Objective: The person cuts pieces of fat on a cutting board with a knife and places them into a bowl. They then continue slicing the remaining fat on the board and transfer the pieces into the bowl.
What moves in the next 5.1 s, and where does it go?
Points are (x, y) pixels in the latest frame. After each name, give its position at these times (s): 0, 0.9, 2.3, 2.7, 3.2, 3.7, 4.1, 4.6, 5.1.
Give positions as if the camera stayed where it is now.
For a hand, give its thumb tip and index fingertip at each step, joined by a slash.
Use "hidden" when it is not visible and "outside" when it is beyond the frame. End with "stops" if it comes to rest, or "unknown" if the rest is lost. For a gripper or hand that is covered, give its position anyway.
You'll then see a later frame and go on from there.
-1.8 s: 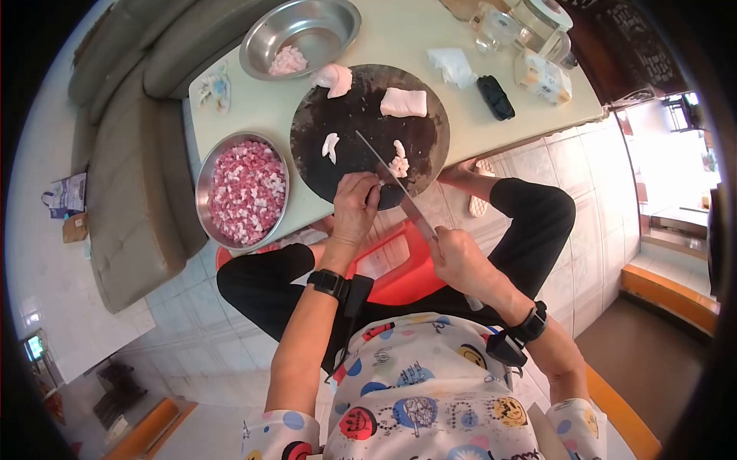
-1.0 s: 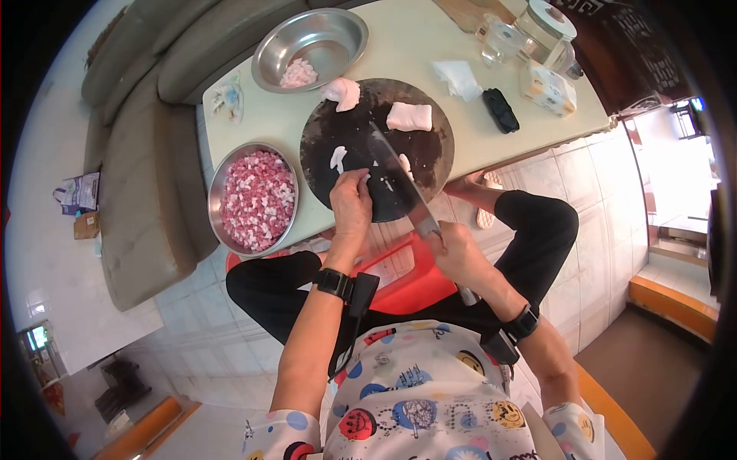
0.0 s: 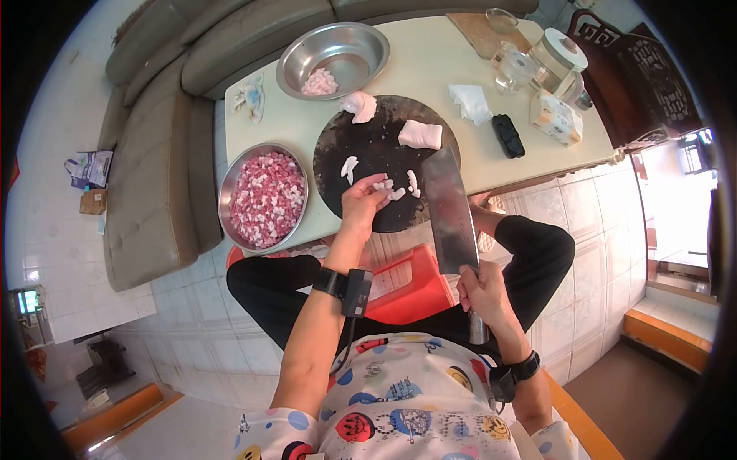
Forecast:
steel cleaver: (454, 230) (446, 233) (421, 216) (420, 228) (443, 236) (458, 237) (453, 239) stops
small strips of white fat: (388, 189) (395, 193) (393, 198) (392, 197) (390, 195) (416, 193) (400, 200) (407, 200) (408, 201)
left hand: (384, 189)/(386, 179) (395, 200)/(397, 191) (397, 203)/(397, 193) (400, 205)/(395, 195) (389, 200)/(392, 191) (417, 199)/(416, 191) (398, 203)/(400, 198) (406, 206)/(404, 199) (408, 205)/(407, 198)
right hand: (464, 270)/(463, 284) (459, 271)/(457, 282) (438, 258)/(445, 260) (447, 273)/(450, 269) (460, 278)/(466, 282) (474, 274)/(479, 284) (472, 279)/(477, 287) stops

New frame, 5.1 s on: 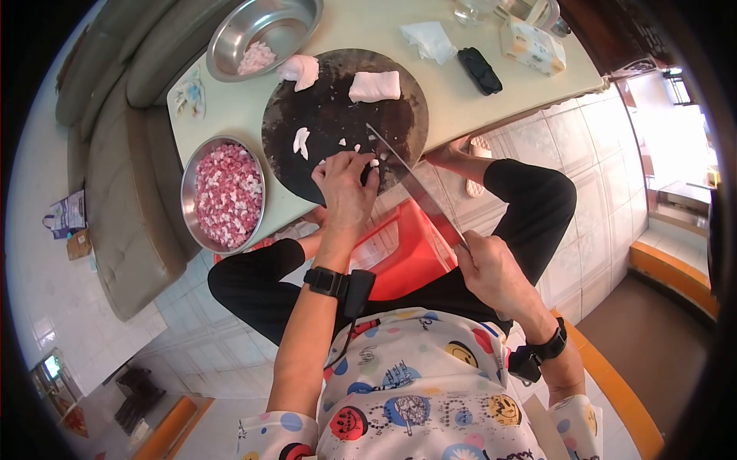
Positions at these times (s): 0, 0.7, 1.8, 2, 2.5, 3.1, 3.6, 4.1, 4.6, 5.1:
steel cleaver: (427, 204) (425, 209) (421, 205) (423, 206) (407, 193) (424, 200) (416, 209) (414, 214) (412, 213) (398, 214)
small strips of white fat: (372, 164) (367, 169) (367, 165) (368, 166) (365, 168) (361, 161) (343, 170) (335, 174) (330, 174) (339, 181)
left hand: (373, 170)/(370, 162) (371, 168)/(367, 166) (369, 170)/(367, 167) (370, 167)/(367, 165) (369, 168)/(367, 165) (360, 164)/(360, 160) (336, 168)/(334, 159) (332, 182)/(328, 169) (330, 180)/(327, 169) (342, 183)/(337, 174)
right hand: (460, 250)/(468, 256) (457, 255)/(468, 264) (448, 241)/(449, 248) (450, 247)/(456, 255) (434, 243)/(436, 244) (454, 248)/(461, 251) (449, 256)/(458, 263) (447, 264)/(459, 268) (445, 259)/(455, 264) (434, 261)/(446, 264)

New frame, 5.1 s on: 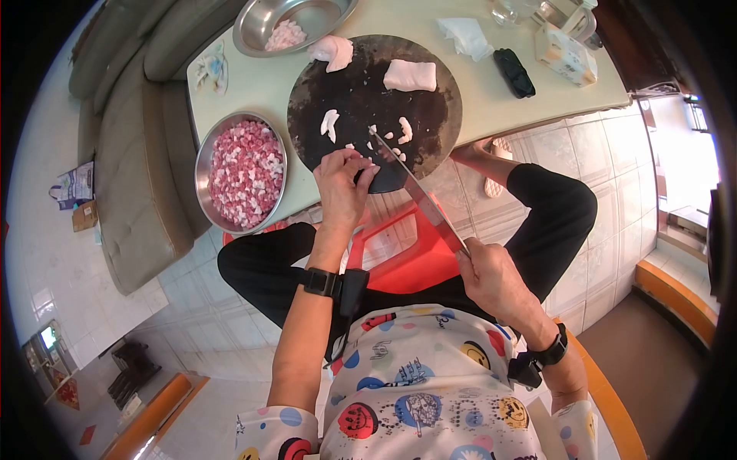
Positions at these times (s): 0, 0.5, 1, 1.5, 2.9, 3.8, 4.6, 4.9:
steel cleaver: (427, 207) (422, 211) (422, 210) (423, 213) (431, 204) (408, 198) (430, 202) (418, 207)
small strips of white fat: (366, 168) (366, 162) (367, 163) (368, 163) (374, 158) (361, 163) (351, 164) (354, 163)
left hand: (369, 170)/(366, 160) (365, 168)/(363, 164) (368, 167)/(364, 165) (367, 170)/(365, 164) (377, 169)/(370, 161) (376, 172)/(370, 168) (348, 166)/(344, 153) (344, 153)/(339, 146)
right hand: (460, 259)/(471, 263) (457, 263)/(465, 266) (455, 261)/(466, 266) (456, 262)/(464, 260) (467, 259)/(471, 257) (447, 246)/(450, 238) (460, 250)/(470, 254) (453, 256)/(462, 259)

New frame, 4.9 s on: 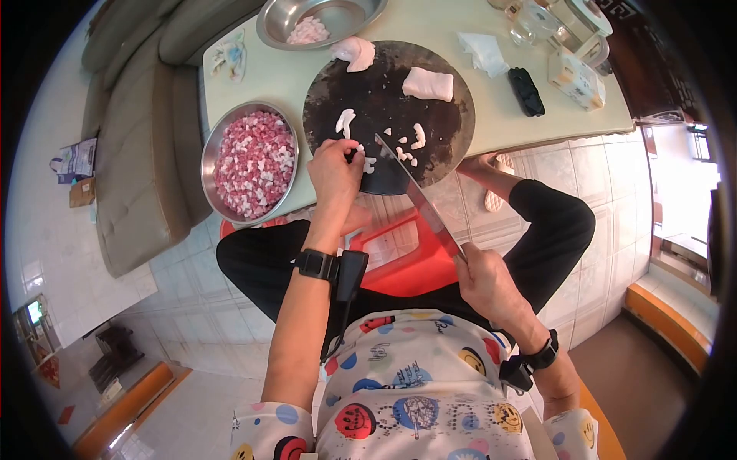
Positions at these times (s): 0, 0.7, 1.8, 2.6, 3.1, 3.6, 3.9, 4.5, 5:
steel cleaver: (427, 212) (436, 208) (430, 209) (425, 210) (395, 189) (427, 203) (429, 207) (438, 205) (431, 207)
left hand: (358, 153)/(353, 145) (373, 160)/(371, 151) (374, 167)/(373, 160) (372, 164)/(370, 162) (372, 166)/(370, 160) (348, 156)/(351, 145) (351, 168)/(355, 155) (372, 165)/(367, 158) (363, 167)/(362, 155)
right hand: (458, 261)/(466, 265) (461, 255)/(471, 262) (458, 257)/(467, 262) (454, 260)/(463, 262) (430, 237)/(432, 228) (455, 250)/(462, 255) (455, 255)/(464, 261) stops

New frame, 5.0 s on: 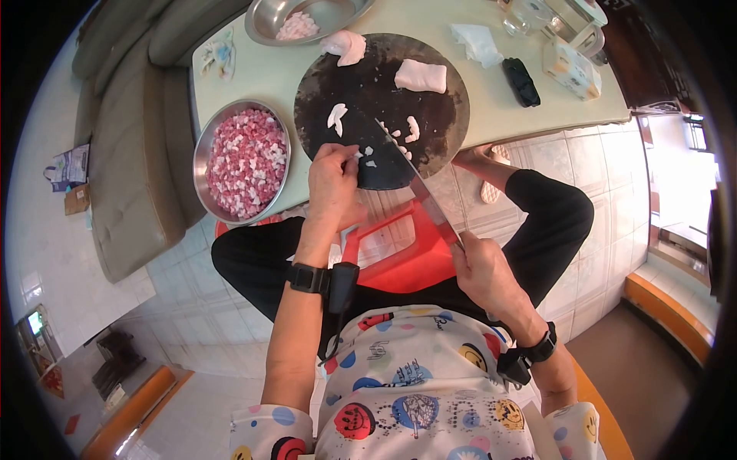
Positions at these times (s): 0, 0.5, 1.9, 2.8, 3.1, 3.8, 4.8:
steel cleaver: (427, 201) (419, 200) (419, 199) (419, 193) (457, 190) (468, 198) (455, 193)
handful of diced white fat: (397, 147) (397, 147) (397, 147) (397, 147) (401, 142) (392, 144) (244, 124)
left hand: (356, 162)/(355, 150) (366, 156)/(364, 150) (372, 157)/(369, 151) (364, 150)/(360, 142) (387, 141)/(390, 129) (397, 145)/(395, 139) (252, 120)/(253, 118)
right hand: (455, 251)/(463, 254) (449, 251)/(460, 256) (448, 250)/(459, 253) (452, 248)/(456, 245) (478, 242)/(481, 250) (488, 243)/(490, 264) (476, 243)/(477, 262)

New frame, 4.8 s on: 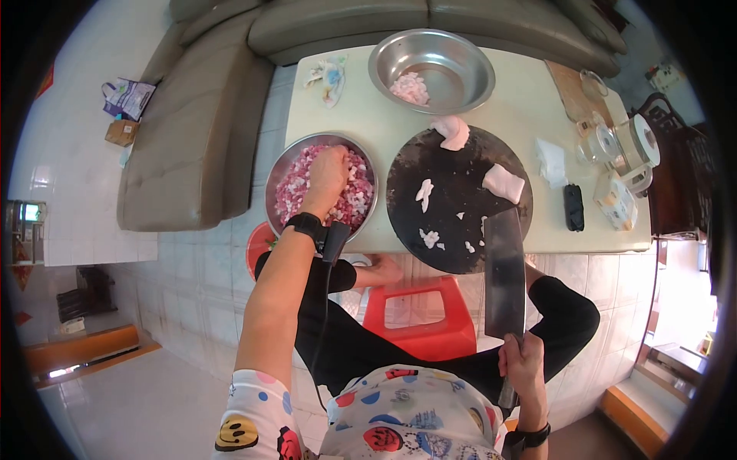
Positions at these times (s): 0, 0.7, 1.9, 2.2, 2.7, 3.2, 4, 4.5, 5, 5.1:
steel cleaver: (504, 293) (521, 302) (520, 307) (515, 303) (520, 305) (513, 300) (503, 299) (510, 298) stops
left hand: (347, 159)/(347, 158) (334, 168)/(341, 159) (463, 221)/(466, 215) (467, 221)/(472, 216) (469, 241)/(473, 237) (309, 176)/(307, 169) (280, 188)/(284, 185) (321, 199)/(322, 193) (434, 242)/(436, 231) (438, 234)/(438, 227)
right hand: (508, 336)/(504, 351) (520, 343)/(516, 358) (520, 347)/(511, 353) (516, 345)/(507, 354) (518, 345)/(514, 359) (516, 341)/(511, 358) (507, 340)/(502, 356) (509, 340)/(506, 361) (512, 347)/(505, 357) (513, 346)/(505, 353)

